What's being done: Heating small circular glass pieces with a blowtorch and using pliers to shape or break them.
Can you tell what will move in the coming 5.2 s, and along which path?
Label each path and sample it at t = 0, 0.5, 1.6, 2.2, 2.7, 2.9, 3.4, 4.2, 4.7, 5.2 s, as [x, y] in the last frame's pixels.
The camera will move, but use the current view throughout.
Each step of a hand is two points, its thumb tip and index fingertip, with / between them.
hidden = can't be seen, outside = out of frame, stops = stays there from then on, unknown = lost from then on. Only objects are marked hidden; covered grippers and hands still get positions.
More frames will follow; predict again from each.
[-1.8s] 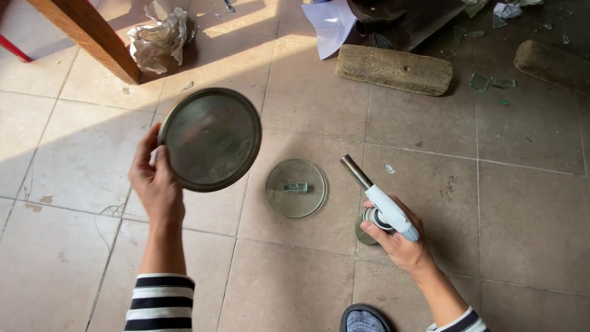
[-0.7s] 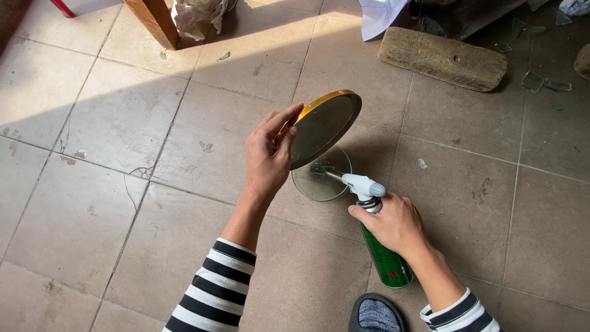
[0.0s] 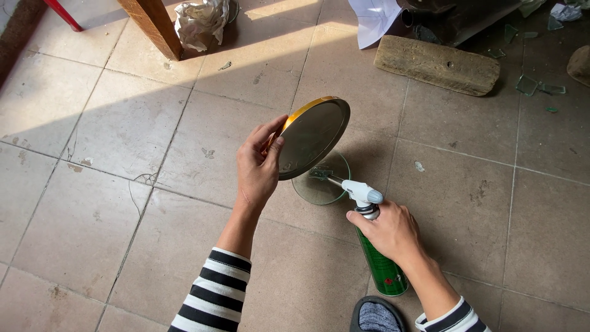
round metal tin lid: [311, 137] [310, 136] [310, 136] [311, 135] [309, 134] [309, 134] [308, 133] [305, 134] [294, 132] [218, 158]
blowtorch with green gas canister: [373, 232] [378, 234] [369, 234] [368, 234] [374, 232] [375, 232] [368, 232] [368, 231] [380, 231] [408, 198]
left hand: [283, 136]/[286, 113] [279, 134]/[281, 112] [279, 134]/[281, 112] [279, 134]/[280, 112] [278, 134]/[277, 112] [277, 134]/[277, 111] [276, 134]/[276, 112] [274, 134]/[273, 112] [254, 136]/[251, 116] [190, 187]/[181, 177]
right hand: [348, 210]/[368, 217] [353, 213]/[374, 217] [348, 210]/[366, 217] [346, 209]/[364, 215] [350, 208]/[369, 214] [349, 206]/[368, 213] [345, 207]/[364, 213] [344, 207]/[363, 214] [360, 208]/[370, 211] [398, 204]/[408, 186]

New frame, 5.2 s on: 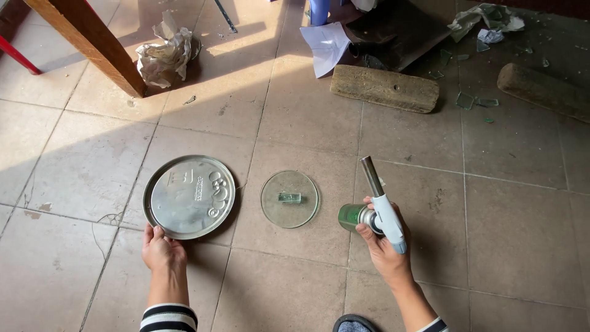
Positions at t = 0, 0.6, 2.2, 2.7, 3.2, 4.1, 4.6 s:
blowtorch with green gas canister: [371, 219] [392, 177] stops
left hand: [160, 228]/[150, 219] [364, 249]/[335, 204] unknown
right hand: [361, 225]/[369, 207] [418, 258]/[422, 247] unknown

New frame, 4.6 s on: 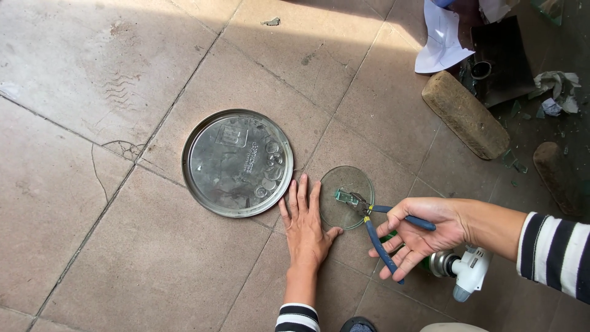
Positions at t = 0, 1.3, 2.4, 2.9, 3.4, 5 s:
clear glass disc with small glass handle: [346, 197] [346, 197] [346, 197] [346, 197] [362, 191] hidden
blue-handled pliers: [380, 223] [383, 209] [396, 219] [429, 169] [396, 176] hidden
left hand: [341, 232]/[317, 182] [339, 232]/[317, 185] [342, 226]/[318, 189] [336, 222]/[328, 202] [355, 222]/[338, 198] unknown
right hand: [391, 232]/[384, 235] [382, 198]/[370, 227] [399, 228]/[386, 231] [430, 189]/[426, 179] [388, 191]/[388, 185] unknown

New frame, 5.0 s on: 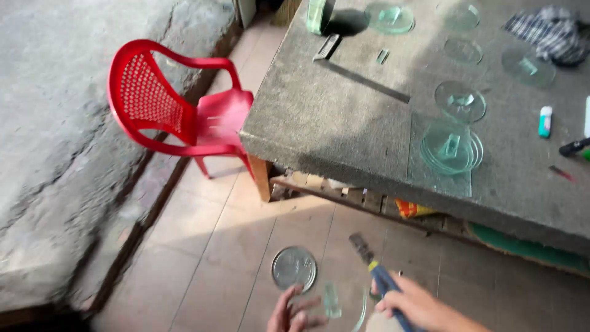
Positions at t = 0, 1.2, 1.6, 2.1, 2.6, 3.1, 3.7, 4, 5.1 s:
blue-handled pliers: [380, 275] [368, 169] [347, 171] [344, 172] [337, 185] [347, 136] [346, 152] [347, 153] outside
right hand: [383, 306]/[373, 292] [384, 174]/[336, 186] [361, 155]/[322, 167] [359, 144]/[327, 159] [357, 148]/[319, 158] [360, 136]/[332, 136] [354, 153]/[329, 152] [354, 152]/[329, 155] outside

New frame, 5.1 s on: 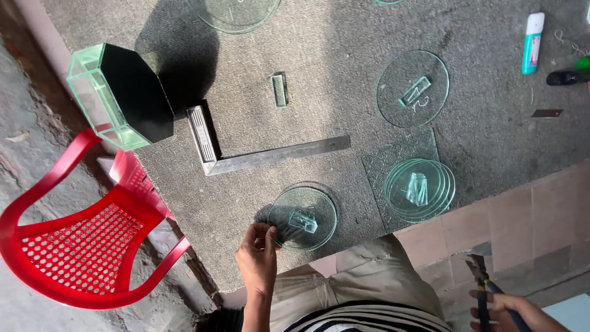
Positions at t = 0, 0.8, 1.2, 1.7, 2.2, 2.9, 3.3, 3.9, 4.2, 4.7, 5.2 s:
clear glass disc with small glass handle: [302, 219] [307, 209] [307, 209] [307, 209] [307, 209] [307, 209] [307, 209] [308, 214] [242, 256] outside outside
blue-handled pliers: [485, 291] [442, 276] [353, 268] [337, 242] [328, 240] [323, 258] [456, 281] [464, 277] [413, 264] [324, 163] hidden
left hand: [271, 226]/[272, 232] [292, 227]/[293, 215] [311, 235]/[272, 193] [307, 232]/[278, 192] [291, 209]/[284, 190] [294, 209]/[292, 192] [290, 213]/[285, 193] [293, 228]/[281, 228] [223, 281]/[196, 266] outside outside
right hand: [487, 296]/[471, 291] [452, 296]/[430, 282] [377, 284]/[335, 282] [353, 254]/[323, 265] [337, 245]/[312, 260] [326, 267]/[315, 281] [469, 296]/[438, 297] [462, 308]/[470, 265] [420, 285]/[406, 245] [336, 177]/[335, 146] outside/[89, 305]

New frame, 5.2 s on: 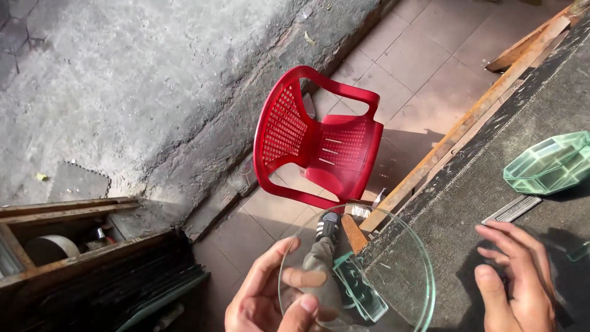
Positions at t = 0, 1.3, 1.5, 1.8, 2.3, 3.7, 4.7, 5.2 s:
clear glass disc with small glass handle: [356, 277] [315, 242] [339, 233] [397, 248] [480, 303] outside [358, 296] [362, 288]
left hand: [318, 291]/[295, 242] [279, 250]/[269, 209] [304, 234]/[292, 192] [399, 268]/[362, 192] [467, 297]/[442, 231] outside [346, 286]/[345, 286] [349, 281]/[348, 282]
right hand: [486, 264]/[483, 230] [353, 241]/[340, 222] [367, 238]/[365, 219] [430, 265]/[419, 245] outside/[504, 302] outside [372, 305]/[374, 302] [373, 296]/[377, 292]

